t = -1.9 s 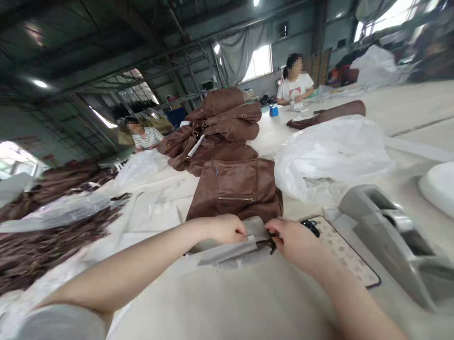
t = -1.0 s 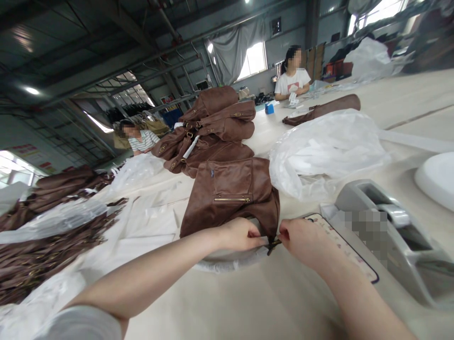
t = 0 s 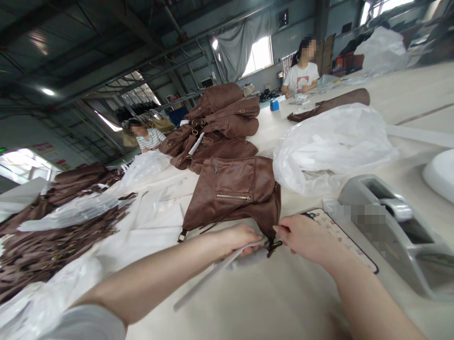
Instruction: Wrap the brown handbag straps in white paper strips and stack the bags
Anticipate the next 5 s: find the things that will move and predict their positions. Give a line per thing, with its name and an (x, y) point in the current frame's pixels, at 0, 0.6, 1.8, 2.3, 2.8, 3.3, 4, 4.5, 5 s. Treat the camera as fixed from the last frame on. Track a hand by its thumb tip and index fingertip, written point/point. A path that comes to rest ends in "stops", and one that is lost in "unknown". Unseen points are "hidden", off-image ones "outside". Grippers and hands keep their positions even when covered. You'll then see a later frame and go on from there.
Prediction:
brown leather handbag: (231, 192) (220, 192) (222, 190) (223, 190) (224, 190) (223, 190) (213, 192) (214, 192) (222, 191)
white paper strip: (216, 270) (232, 270) (234, 288) (228, 283) (219, 291) (215, 289) (227, 269) (226, 269) (216, 291)
left hand: (267, 238)/(260, 247) (254, 232)/(252, 242) (243, 232)/(247, 234) (246, 237)/(250, 245) (249, 232)/(252, 246) (256, 231)/(254, 245) (254, 231)/(252, 244) (253, 233)/(251, 245) (256, 236)/(252, 252)
right hand: (278, 227)/(284, 241) (257, 237)/(258, 248) (250, 228)/(254, 238) (250, 230)/(251, 239) (260, 235)/(256, 232) (260, 236)/(255, 234) outside outside unknown

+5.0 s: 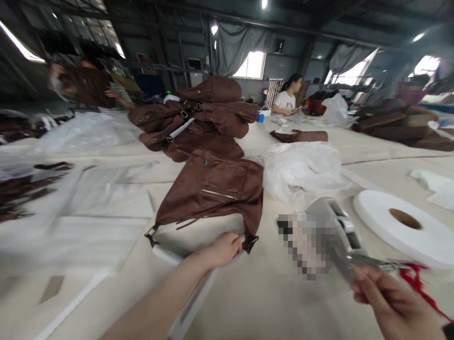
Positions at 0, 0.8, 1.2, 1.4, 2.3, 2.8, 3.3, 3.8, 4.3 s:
white paper strip: (199, 295) (204, 291) (213, 286) (211, 290) (198, 301) (192, 291) (194, 296) (195, 300) (202, 288)
left hand: (246, 237)/(239, 253) (238, 249)/(241, 256) (242, 234)/(239, 248) (243, 234)/(239, 247) (233, 236)/(231, 249) (233, 237)/(229, 250) (233, 238)/(232, 252) (236, 237)/(232, 253) (238, 237)/(232, 256)

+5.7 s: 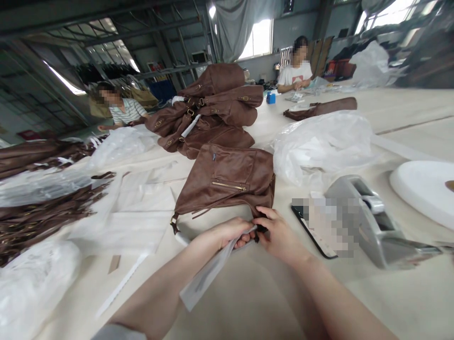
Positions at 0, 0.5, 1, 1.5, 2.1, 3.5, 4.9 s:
white paper strip: (214, 266) (213, 267) (216, 266) (210, 258) (202, 248) (214, 287) (207, 270)
right hand: (263, 233)/(251, 223) (268, 224)/(262, 223) (263, 231)/(262, 232) (265, 234)/(264, 240) (253, 235)/(253, 242) (258, 224)/(254, 229) (254, 240)/(247, 231)

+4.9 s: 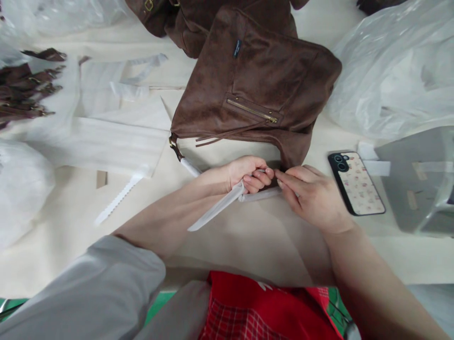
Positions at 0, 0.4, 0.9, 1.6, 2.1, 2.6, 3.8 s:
brown leather handbag: (255, 90) (254, 86) (255, 80) (255, 81) (258, 77) (254, 74) (252, 87)
white paper strip: (219, 206) (209, 199) (221, 218) (225, 226) (230, 228) stops
left hand: (268, 175)/(266, 171) (266, 172)/(261, 168) (274, 178)/(272, 182) (278, 175)/(277, 186) (282, 174)/(281, 188) (286, 169)/(272, 179) (277, 162)/(270, 181)
right hand: (283, 186)/(273, 174) (276, 193)/(270, 192) (287, 178)/(281, 173) (288, 172)/(283, 176) (300, 162)/(286, 168) (286, 184)/(278, 184) (322, 171)/(309, 178)

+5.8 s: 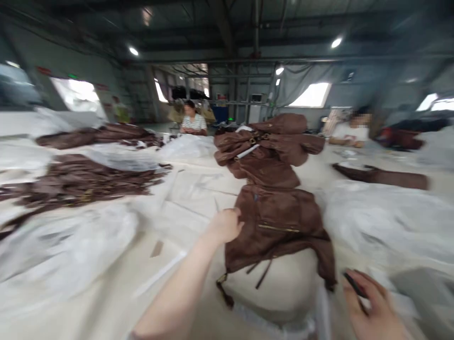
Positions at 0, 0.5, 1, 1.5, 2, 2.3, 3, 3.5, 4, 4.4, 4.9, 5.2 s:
brown leather handbag: (275, 225) (273, 213) (273, 213) (273, 213) (273, 213) (273, 213) (275, 216) (296, 220) (290, 228) (289, 225) (285, 226) (285, 226)
white paper strip: hidden hidden (418, 239) (299, 302) (277, 267) (255, 254) (245, 256) (235, 260) (243, 276) (244, 288) (239, 295) (239, 294)
spare white paper strips: hidden hidden (427, 238) (318, 261) (364, 229) (389, 234) hidden hidden hidden hidden hidden hidden
left hand: (243, 224)/(241, 218) (245, 221)/(246, 215) (253, 221)/(252, 218) (307, 284)/(303, 268) (280, 237)/(274, 243) (271, 231)/(269, 228) (273, 224)/(261, 232) (273, 231)/(261, 235) (279, 257)/(264, 261) (271, 256)/(262, 265) (272, 266)/(265, 273) (272, 266)/(264, 272)

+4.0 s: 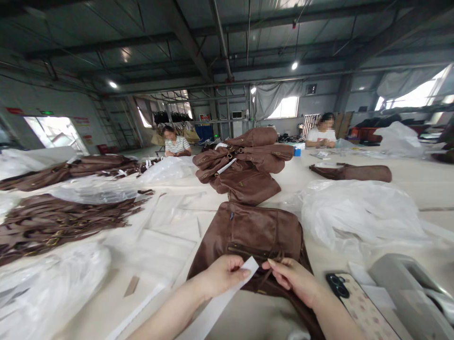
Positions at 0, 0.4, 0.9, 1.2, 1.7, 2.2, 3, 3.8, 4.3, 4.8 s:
brown leather handbag: (252, 241) (242, 239) (241, 240) (243, 239) (247, 243) (255, 248) (269, 251) (267, 248) (270, 245) (246, 240)
white paper strip: (220, 302) (224, 316) (219, 326) (219, 325) (221, 324) (224, 323) (224, 333) (225, 314) (233, 288) (240, 283)
left hand: (255, 273)/(244, 280) (250, 274)/(244, 286) (253, 284)/(248, 294) (253, 285)/(246, 293) (253, 286)/(244, 297) (259, 286)/(252, 295) (266, 282)/(247, 297) (263, 268)/(251, 281) (266, 255)/(259, 268) (262, 257)/(261, 264)
right hand: (271, 261)/(264, 268) (280, 257)/(279, 255) (285, 251)/(285, 255) (279, 255)/(279, 258) (282, 253)/(282, 257) (264, 273)/(263, 277) (271, 262)/(273, 254) (274, 274)/(265, 259) (278, 269)/(273, 253) (265, 262)/(266, 271)

